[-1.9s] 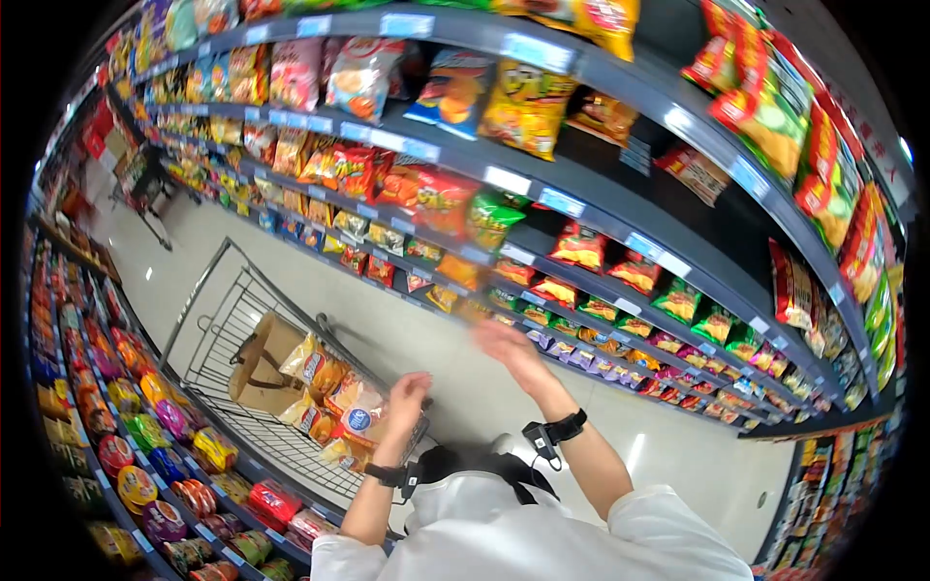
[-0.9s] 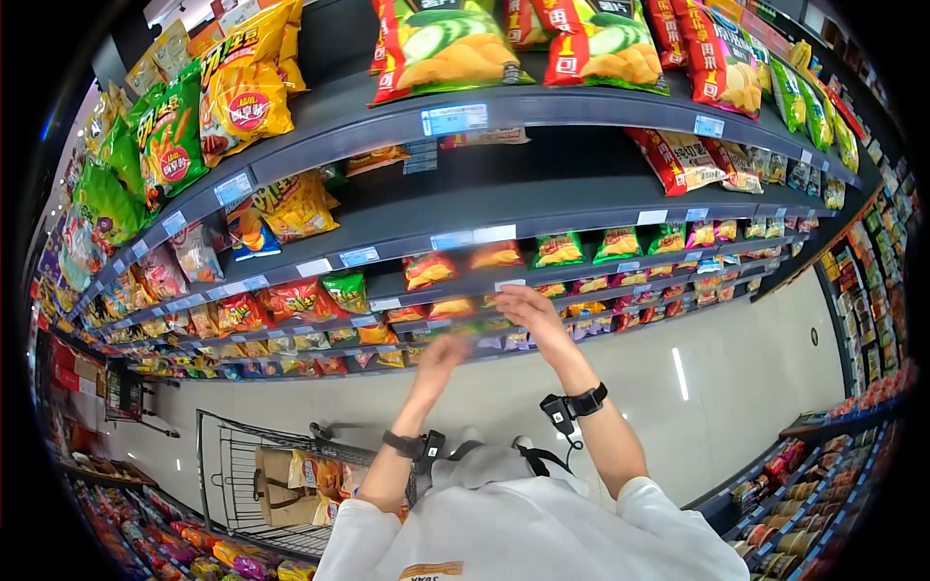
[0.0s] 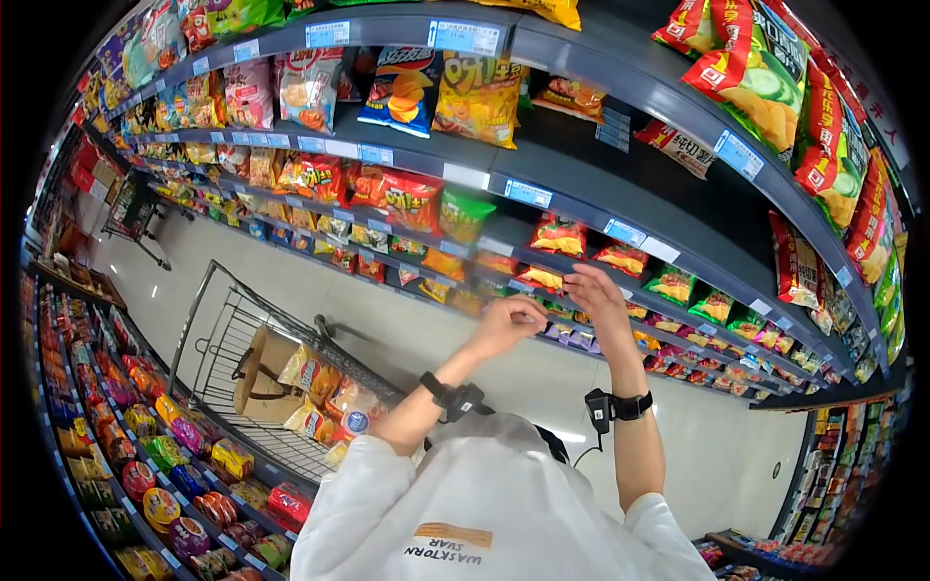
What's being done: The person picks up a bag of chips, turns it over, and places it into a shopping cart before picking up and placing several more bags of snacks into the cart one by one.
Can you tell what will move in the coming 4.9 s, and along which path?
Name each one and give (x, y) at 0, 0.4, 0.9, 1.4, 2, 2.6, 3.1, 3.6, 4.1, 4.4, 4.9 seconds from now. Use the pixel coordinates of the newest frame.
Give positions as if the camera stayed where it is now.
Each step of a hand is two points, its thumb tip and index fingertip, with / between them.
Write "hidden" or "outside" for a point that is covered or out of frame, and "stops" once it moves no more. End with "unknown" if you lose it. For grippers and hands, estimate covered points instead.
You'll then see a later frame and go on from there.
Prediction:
red bag of tomato chips: (558, 235) (558, 235) (558, 235) (558, 235) (563, 244) (566, 251) (509, 341) (410, 460) (352, 455) (363, 440) (377, 435)
left hand: (541, 326)/(544, 322) (537, 319)/(543, 314) (564, 324)/(571, 322) (558, 293)/(555, 276) (562, 228)/(552, 217) (562, 256)/(540, 241) (514, 367)/(490, 338) (422, 478)/(403, 466) (354, 471)/(343, 463) (362, 450)/(361, 446) (374, 449)/(351, 441)
right hand: (587, 284)/(575, 269) (582, 301)/(571, 290) (597, 336)/(592, 320) (577, 309)/(575, 298) (570, 237)/(574, 237) (567, 269)/(583, 254) (520, 367)/(517, 338) (434, 475)/(409, 439) (366, 465)/(350, 427) (365, 444)/(360, 421) (396, 433)/(398, 417)

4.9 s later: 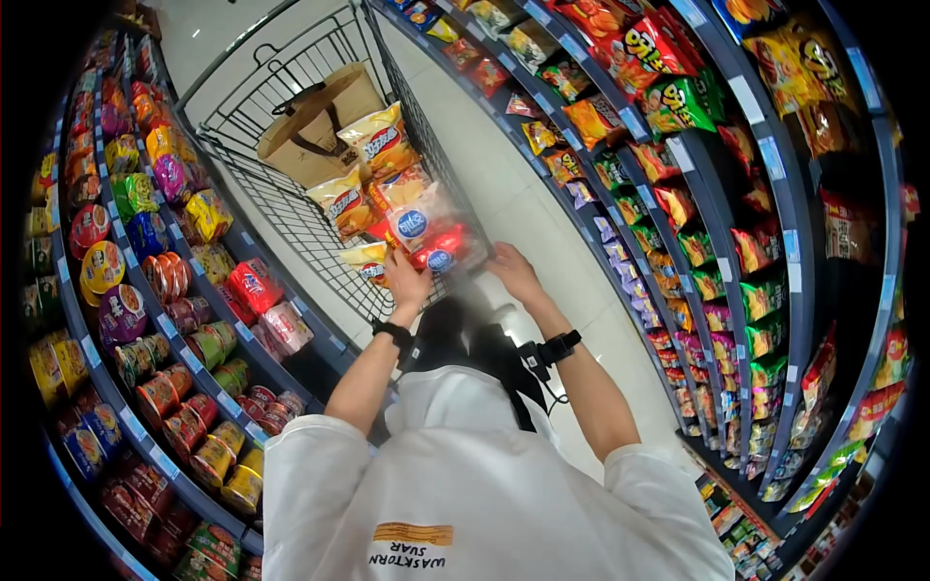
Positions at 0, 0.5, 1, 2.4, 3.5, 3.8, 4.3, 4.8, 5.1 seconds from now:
red bag of tomato chips: (440, 251) (440, 251) (378, 256) (334, 230) stops
red bag of tomato chips: (756, 247) (756, 247) (756, 247) (756, 247) hidden hidden (763, 282) (671, 340) (512, 368)
left hand: (424, 268)/(400, 246) (415, 262)/(417, 257) (326, 255)/(332, 253) (605, 290)/(617, 285) (758, 259)/(756, 247) (749, 248)/(748, 238) (756, 296)/(748, 262) (673, 365)/(648, 324) (517, 389)/(491, 359)
right hand: (486, 265)/(491, 247) (495, 292)/(498, 276) (387, 265)/(384, 233) (662, 316)/(663, 295) (760, 275)/(763, 272) (750, 265)/(748, 263) (755, 305)/(760, 295) (682, 353)/(681, 309) (535, 377)/(529, 328)

